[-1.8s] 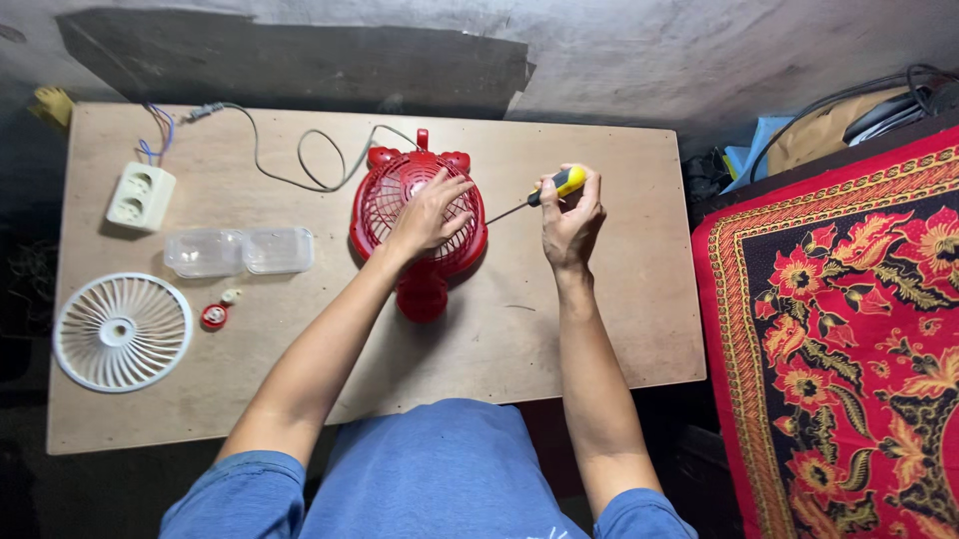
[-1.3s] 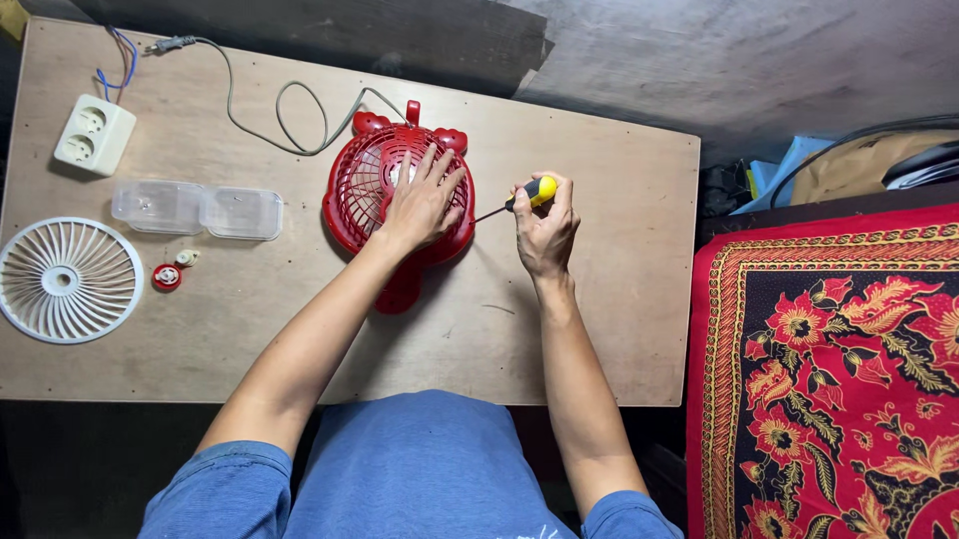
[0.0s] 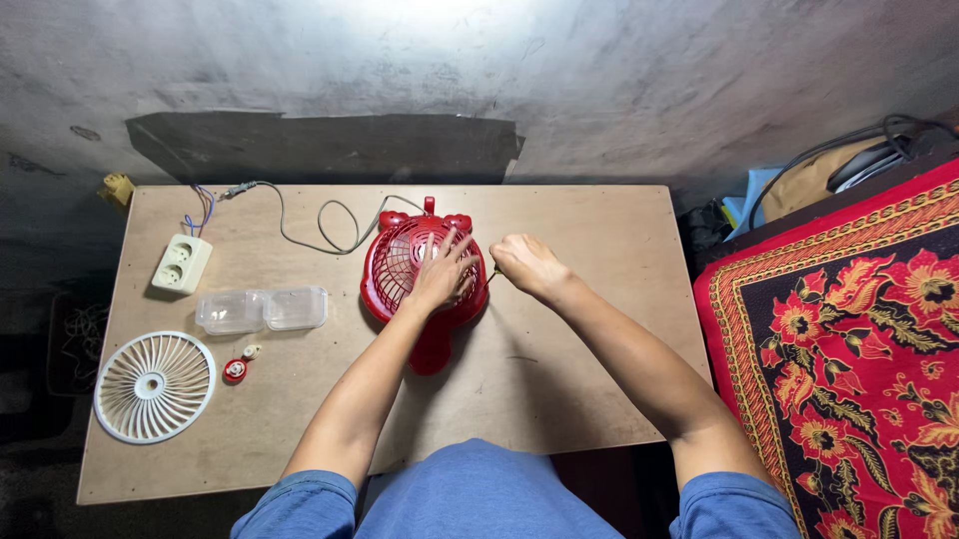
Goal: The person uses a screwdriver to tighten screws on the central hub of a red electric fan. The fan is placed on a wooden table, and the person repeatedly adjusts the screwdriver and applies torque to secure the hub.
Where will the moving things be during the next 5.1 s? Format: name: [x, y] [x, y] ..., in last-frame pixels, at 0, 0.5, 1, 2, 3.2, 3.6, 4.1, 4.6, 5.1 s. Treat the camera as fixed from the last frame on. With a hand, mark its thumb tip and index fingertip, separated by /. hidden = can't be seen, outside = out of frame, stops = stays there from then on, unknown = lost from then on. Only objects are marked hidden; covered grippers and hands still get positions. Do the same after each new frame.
yellow and black screwdriver: [496, 269] [497, 259] [492, 250] stops
left hand: [469, 281]/[476, 257] [497, 274]/[498, 263] [496, 271]/[488, 242] [492, 270]/[488, 237] [485, 267]/[494, 249] [493, 269]/[489, 249] [483, 276]/[491, 235] [492, 270]/[481, 250] [489, 279]/[499, 233]
right hand: [502, 259]/[508, 262] [504, 258]/[501, 247] [491, 247]/[503, 244] [481, 248]/[494, 241] [488, 257]/[480, 235] [480, 243]/[504, 238] [490, 252]/[485, 222] [482, 244]/[501, 233] [488, 257]/[486, 231]

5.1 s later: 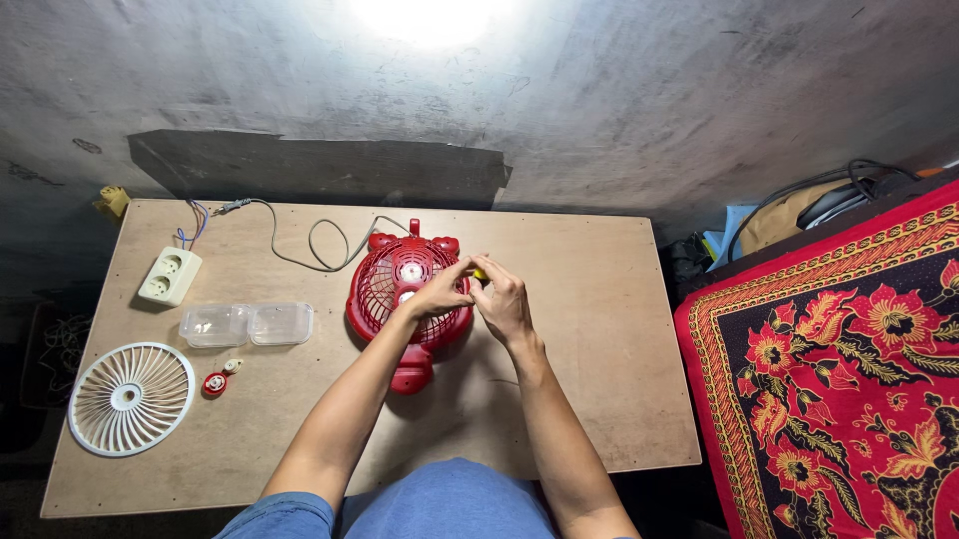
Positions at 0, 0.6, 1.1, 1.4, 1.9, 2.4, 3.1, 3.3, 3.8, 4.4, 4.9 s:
left hand: [476, 301]/[488, 256] [484, 289]/[473, 272] [477, 290]/[486, 261] [477, 291]/[476, 275] [475, 297]/[480, 258] [478, 292]/[476, 277] [472, 296]/[483, 258] [477, 286]/[483, 272] [483, 291]/[473, 267] [477, 284]/[482, 269] [489, 294]/[476, 257]
right hand: [475, 280]/[474, 254] [472, 266]/[491, 265] [478, 276]/[474, 255] [473, 267]/[487, 248] [480, 273]/[475, 255] [473, 266]/[482, 240] [483, 274]/[473, 254] [480, 278]/[470, 254] [467, 262]/[488, 263] [478, 275]/[478, 241] [471, 263]/[489, 260]

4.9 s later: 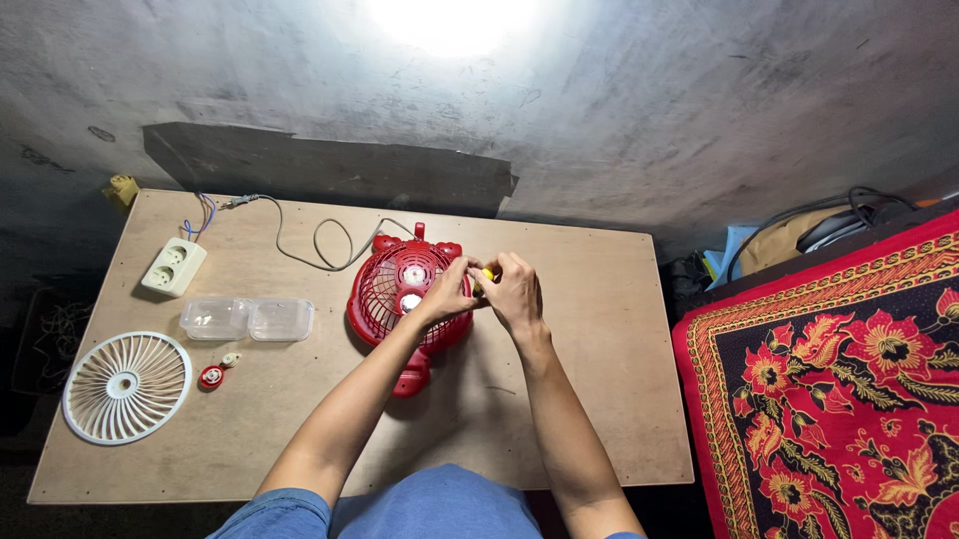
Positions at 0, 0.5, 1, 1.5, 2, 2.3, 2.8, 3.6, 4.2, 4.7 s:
left hand: [488, 301]/[477, 264] [474, 297]/[487, 284] [483, 294]/[473, 272] [471, 293]/[483, 278] [480, 294]/[470, 270] [468, 296]/[480, 251] [477, 292]/[471, 274] [474, 293]/[484, 277] [485, 299]/[478, 262] [474, 293]/[486, 274]
right hand: [472, 269]/[490, 267] [477, 288]/[468, 265] [467, 271]/[489, 269] [479, 284]/[471, 264] [466, 269]/[488, 266] [477, 278]/[475, 260] [469, 269]/[491, 250] [482, 282]/[474, 250] [473, 274]/[481, 262] [482, 281]/[472, 258]

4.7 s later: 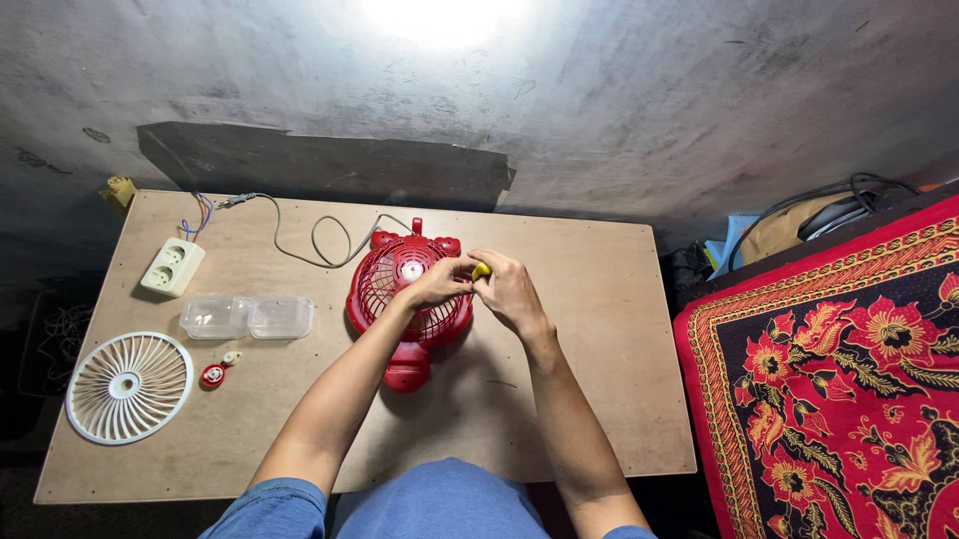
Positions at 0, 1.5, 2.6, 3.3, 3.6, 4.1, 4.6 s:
right hand: [481, 276]/[471, 253] [476, 267]/[490, 259] [483, 267]/[487, 255] [473, 267]/[497, 260] [483, 268]/[486, 255] stops

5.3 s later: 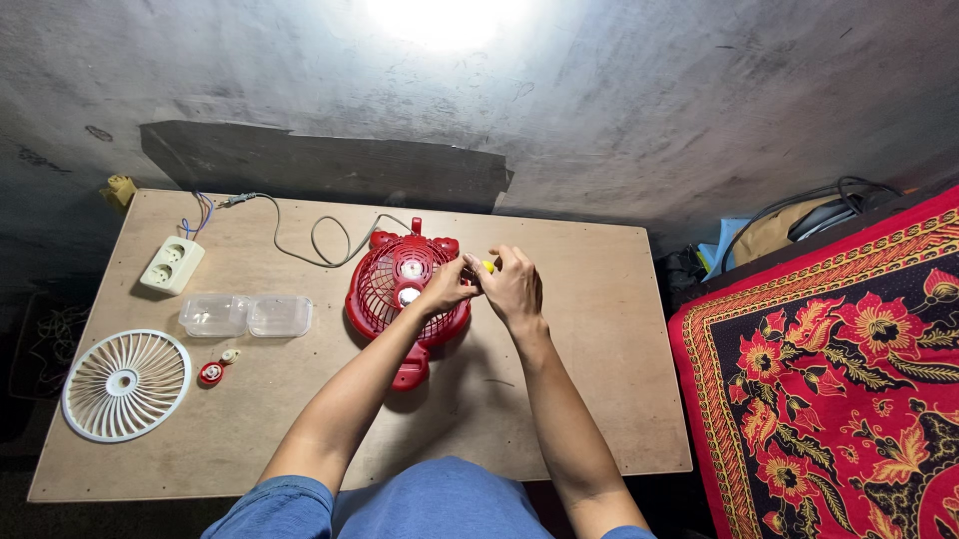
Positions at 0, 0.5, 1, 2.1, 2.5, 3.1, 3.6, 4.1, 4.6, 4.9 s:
right hand: [469, 259]/[493, 252] [480, 270]/[472, 250] [469, 260]/[495, 256] [471, 265]/[492, 261] [485, 272]/[482, 243] [471, 267]/[488, 263] [480, 277]/[473, 255] [468, 269]/[491, 263] [482, 277]/[477, 257] [468, 271]/[482, 246]

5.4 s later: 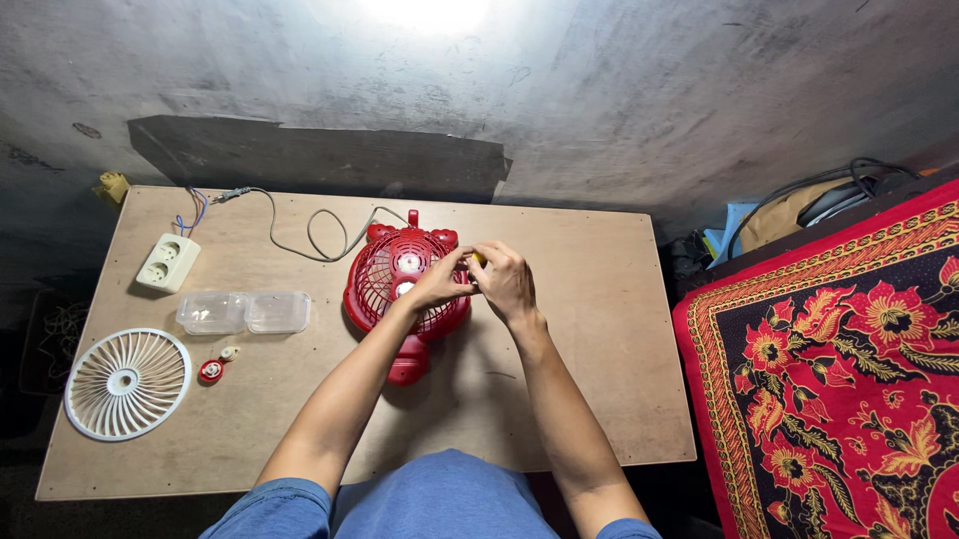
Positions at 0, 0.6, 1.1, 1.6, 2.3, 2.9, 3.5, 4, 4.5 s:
left hand: [479, 289]/[477, 249] [478, 283]/[470, 266] [474, 290]/[478, 240] [475, 282]/[470, 270] [479, 279]/[489, 260] [485, 286]/[489, 240] [483, 282]/[475, 263] [474, 285]/[488, 263] [480, 282]/[476, 262]
right hand: [471, 260]/[474, 246] [466, 256]/[487, 240] [480, 262]/[479, 238] [467, 260]/[488, 238] [487, 267]/[481, 241] [483, 260]/[489, 247] [472, 259]/[491, 253] [481, 269]/[470, 248] [467, 257]/[490, 257]

